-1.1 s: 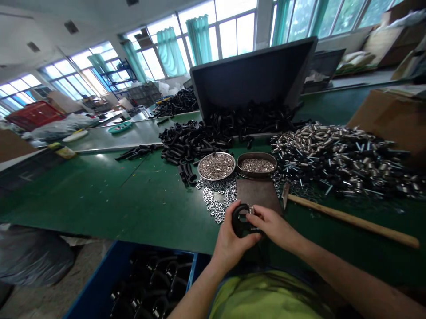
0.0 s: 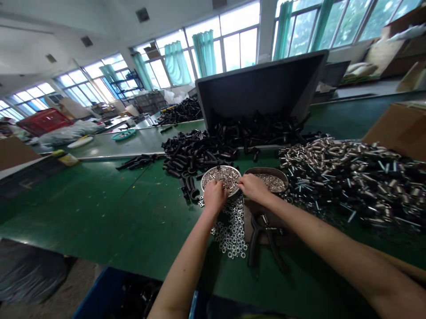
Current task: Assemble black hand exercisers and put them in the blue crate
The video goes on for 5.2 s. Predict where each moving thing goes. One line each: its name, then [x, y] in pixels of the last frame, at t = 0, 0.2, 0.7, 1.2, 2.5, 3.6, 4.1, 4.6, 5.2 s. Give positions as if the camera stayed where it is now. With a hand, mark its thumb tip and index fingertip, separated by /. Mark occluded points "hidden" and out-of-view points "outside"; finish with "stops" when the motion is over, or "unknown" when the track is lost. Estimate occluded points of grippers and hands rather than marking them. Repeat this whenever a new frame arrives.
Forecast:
black hand exerciser: [264, 235] [264, 235] [264, 235] [264, 235] [269, 236] [261, 226] [263, 231] [266, 234] [266, 234]
wooden-handled hammer: [379, 255] [379, 255] [379, 255] [379, 255] [318, 226] [395, 284] [320, 244] stops
left hand: [227, 191]/[225, 187] [227, 187]/[227, 189] [231, 189]/[230, 190] [226, 184]/[226, 185] [267, 228]/[264, 229] [256, 234]/[262, 223] [282, 252]/[275, 236] [254, 193]/[255, 190] [256, 185]/[253, 185]
right hand: [239, 187]/[241, 189] [231, 185]/[232, 186] [251, 187]/[246, 186] [263, 207]/[263, 211] [294, 213]/[282, 206] [335, 257]/[322, 242] [266, 187]/[262, 186] [269, 180]/[269, 183] [274, 185]/[272, 185]

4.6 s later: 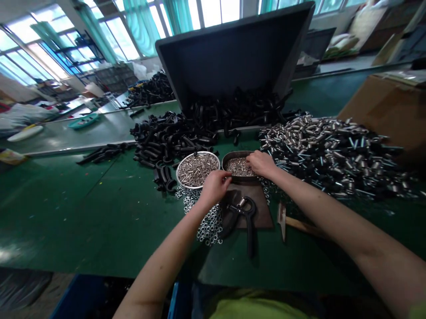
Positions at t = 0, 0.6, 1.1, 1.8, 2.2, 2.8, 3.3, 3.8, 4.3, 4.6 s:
wooden-handled hammer: [306, 228] [306, 228] [306, 228] [306, 228] [306, 228] [306, 228] [306, 228] [327, 234] [302, 205] [295, 202]
left hand: [231, 179]/[232, 176] [235, 170]/[232, 169] [234, 169]/[234, 169] [244, 210]/[238, 210] [249, 214]/[243, 212] [249, 215]/[243, 213] [249, 215]/[242, 212] [245, 216]/[246, 211] [234, 225]/[245, 210] [235, 224]/[245, 210]
right hand: [248, 164]/[248, 166] [252, 169]/[250, 169] [248, 195]/[247, 196] [244, 199]/[244, 198] [245, 199]/[245, 198] [247, 197]/[247, 197] [246, 197]/[246, 197] [284, 217]/[284, 210] [293, 204]/[279, 189] [282, 201]/[270, 187]

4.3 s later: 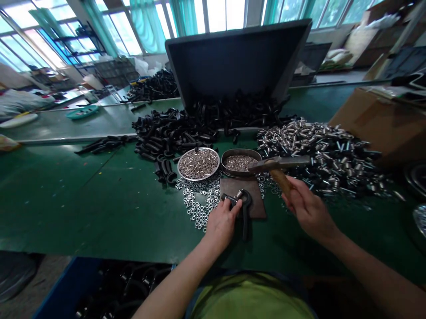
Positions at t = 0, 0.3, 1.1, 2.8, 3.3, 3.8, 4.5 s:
wooden-handled hammer: [292, 193] [286, 191] [282, 210] hidden hidden hidden hidden
left hand: [230, 214]/[241, 201] [232, 213]/[242, 201] [231, 213]/[231, 210] [189, 101]/[181, 100] unknown
right hand: [284, 193]/[273, 181] [275, 191]/[265, 180] [274, 210]/[262, 197] unknown

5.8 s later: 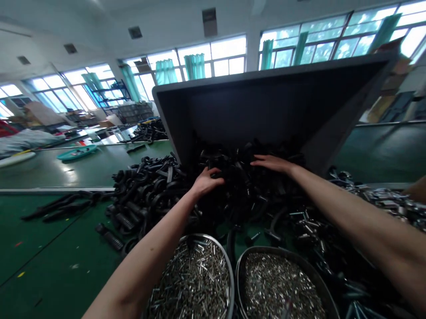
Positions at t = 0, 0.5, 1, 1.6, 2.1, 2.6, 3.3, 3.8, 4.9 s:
bunch of black plastic handles: [241, 182] [258, 193] [261, 216] stops
left hand: [224, 181]/[223, 173] [248, 217]/[241, 202] [275, 281]/[250, 234] unknown
right hand: [250, 163]/[254, 155] [274, 196]/[261, 182] [363, 240]/[340, 206] outside outside outside unknown

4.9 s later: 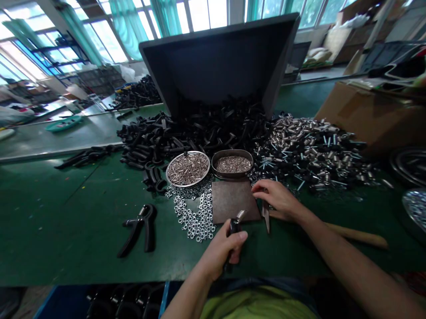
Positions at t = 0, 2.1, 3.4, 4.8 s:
black hooked plastic handle: [232, 239] [212, 233] [213, 219] [230, 210]
silver metal spring: [240, 214] hidden [205, 202] hidden
left hand: [247, 232]/[240, 233] [206, 209]/[211, 217] [211, 207]/[215, 209] [238, 220]/[227, 203]

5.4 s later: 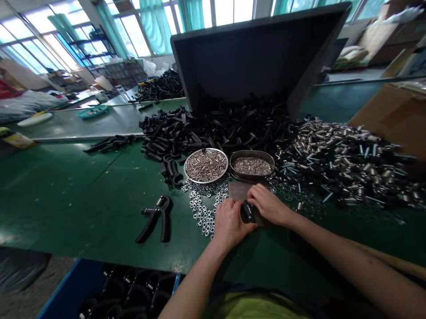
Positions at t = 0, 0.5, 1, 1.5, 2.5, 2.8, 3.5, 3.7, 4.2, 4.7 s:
wooden-handled hammer: [366, 252] [366, 252] [366, 252] [366, 252] [366, 252] [366, 252] [328, 222] [317, 236] [338, 249] [333, 244]
black hooked plastic handle: [246, 213] [247, 214] [249, 216] [237, 204] [249, 206] [250, 218] [249, 216] [249, 217] [248, 213] [264, 217]
silver metal spring: hidden [252, 203] [255, 201] [252, 199] [250, 193] [256, 201] [258, 207] [256, 208] [257, 204] [272, 198]
left hand: [255, 226]/[245, 208] [255, 226]/[249, 202] [256, 227]/[250, 201] [250, 205]/[240, 194] [253, 211]/[249, 197] [260, 230]/[254, 205] [258, 231]/[248, 210] [258, 231]/[249, 209] [258, 229]/[247, 210] [269, 229]/[263, 207]
right hand: [250, 198]/[250, 202] [251, 193]/[251, 197] [258, 171]/[260, 169] [263, 167]/[259, 167] [255, 202]/[253, 202] [256, 206]/[256, 208] [306, 210]/[292, 201] [283, 214]/[273, 212] [300, 228]/[291, 218] [269, 213]/[266, 203]

